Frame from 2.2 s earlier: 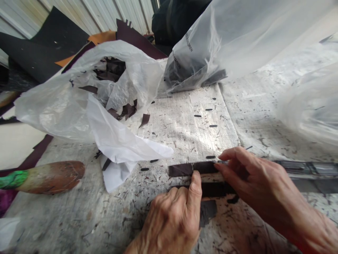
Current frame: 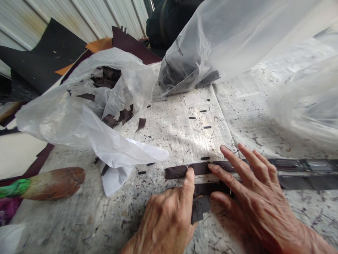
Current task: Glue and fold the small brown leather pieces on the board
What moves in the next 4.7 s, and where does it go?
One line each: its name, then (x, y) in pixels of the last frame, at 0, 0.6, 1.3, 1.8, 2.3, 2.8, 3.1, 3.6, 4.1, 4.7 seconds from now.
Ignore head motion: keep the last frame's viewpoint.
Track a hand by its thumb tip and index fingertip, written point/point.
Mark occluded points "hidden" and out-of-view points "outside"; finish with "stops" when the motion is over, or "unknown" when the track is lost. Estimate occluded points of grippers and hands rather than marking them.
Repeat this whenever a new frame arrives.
stack of small brown leather pieces: (201, 208) (198, 207) (180, 225) outside outside outside outside (194, 253) (247, 245) (235, 219)
small brown leather piece: hidden hidden hidden hidden hidden hidden hidden (234, 228) (243, 172) (226, 167)
left hand: (179, 207)/(194, 171) (176, 205)/(190, 170) (185, 212)/(192, 196) outside outside outside/(168, 253) outside/(176, 253) outside/(216, 231) (228, 213)/(237, 193) (216, 202)/(226, 171)
right hand: (215, 190)/(213, 169) (206, 203)/(201, 170) (206, 204)/(200, 172) (207, 210)/(201, 176) (196, 219)/(187, 178) (179, 228)/(167, 186) outside/(164, 243) (256, 235)/(246, 229) (265, 177)/(258, 178) (240, 168)/(237, 171)

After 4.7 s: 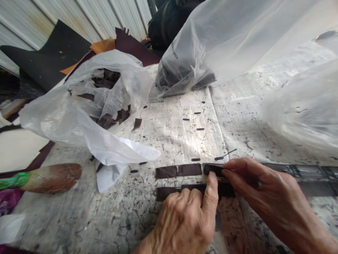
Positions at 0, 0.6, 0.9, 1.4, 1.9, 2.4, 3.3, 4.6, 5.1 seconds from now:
stack of small brown leather pieces: (217, 221) (216, 216) (216, 215) (215, 213) (216, 214) (216, 217) (217, 219) (215, 220) (214, 212)
left hand: (202, 203)/(213, 174) (205, 200)/(211, 174) (207, 198)/(211, 173) (209, 196)/(212, 173) (210, 198)/(211, 173) (212, 199)/(213, 175) (204, 203)/(213, 180) (209, 201)/(210, 178) (210, 195)/(210, 172)
right hand: (226, 172)/(224, 174) (227, 169)/(223, 172) (229, 167)/(224, 169) (258, 195)/(234, 184) unknown

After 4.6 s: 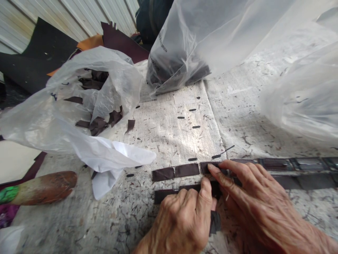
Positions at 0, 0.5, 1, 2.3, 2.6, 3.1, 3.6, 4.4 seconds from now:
stack of small brown leather pieces: (215, 222) (213, 214) (214, 213) (214, 213) (212, 216) (213, 216) (213, 220) (212, 216)
left hand: (208, 202)/(208, 178) (209, 197)/(207, 172) (211, 197)/(209, 171) (197, 199)/(206, 171) (204, 199)/(208, 173) (208, 196)/(207, 174) (205, 201)/(209, 179) (199, 198)/(209, 179)
right hand: (234, 194)/(213, 171) (231, 186)/(211, 168) (245, 195)/(227, 175) (239, 190)/(219, 173) (224, 192)/(208, 171) (227, 181)/(209, 170) (207, 160)/(214, 170) (234, 193)/(214, 175)

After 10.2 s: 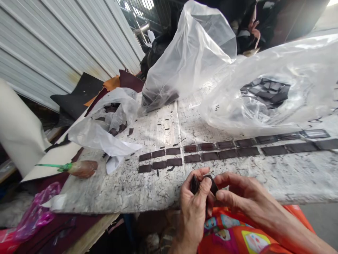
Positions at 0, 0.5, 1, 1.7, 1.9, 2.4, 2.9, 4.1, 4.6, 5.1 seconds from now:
stack of small brown leather pieces: (195, 185) (179, 184) hidden hidden hidden hidden hidden hidden hidden hidden
small brown leather piece: (212, 184) (208, 166) (191, 150) stops
left hand: (210, 177)/(207, 173) (189, 173)/(189, 166) (180, 168)/(185, 156) (178, 160)/(185, 152) (180, 160)/(186, 153) (179, 162)/(186, 152) (178, 162)/(186, 151) (179, 163)/(186, 151) (176, 166)/(187, 151) (173, 171)/(187, 152)

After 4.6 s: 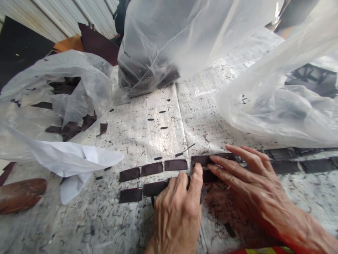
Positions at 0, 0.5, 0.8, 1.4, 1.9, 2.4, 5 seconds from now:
stack of small brown leather pieces: hidden hidden (198, 195) (194, 206) outside outside hidden
wide-open clear plastic bag of dark pieces: (285, 95) (285, 95) (285, 95) (285, 95) (285, 95) (285, 95) outside
left hand: (182, 190)/(198, 165) (177, 197)/(198, 167) (178, 193)/(197, 167) (185, 190)/(196, 173) (156, 237)/(164, 220) outside/(192, 244) unknown
right hand: (230, 179)/(211, 170) (229, 177)/(211, 171) (229, 176)/(212, 171) (214, 188)/(200, 172) (203, 196)/(197, 171) (215, 209)/(205, 183) outside

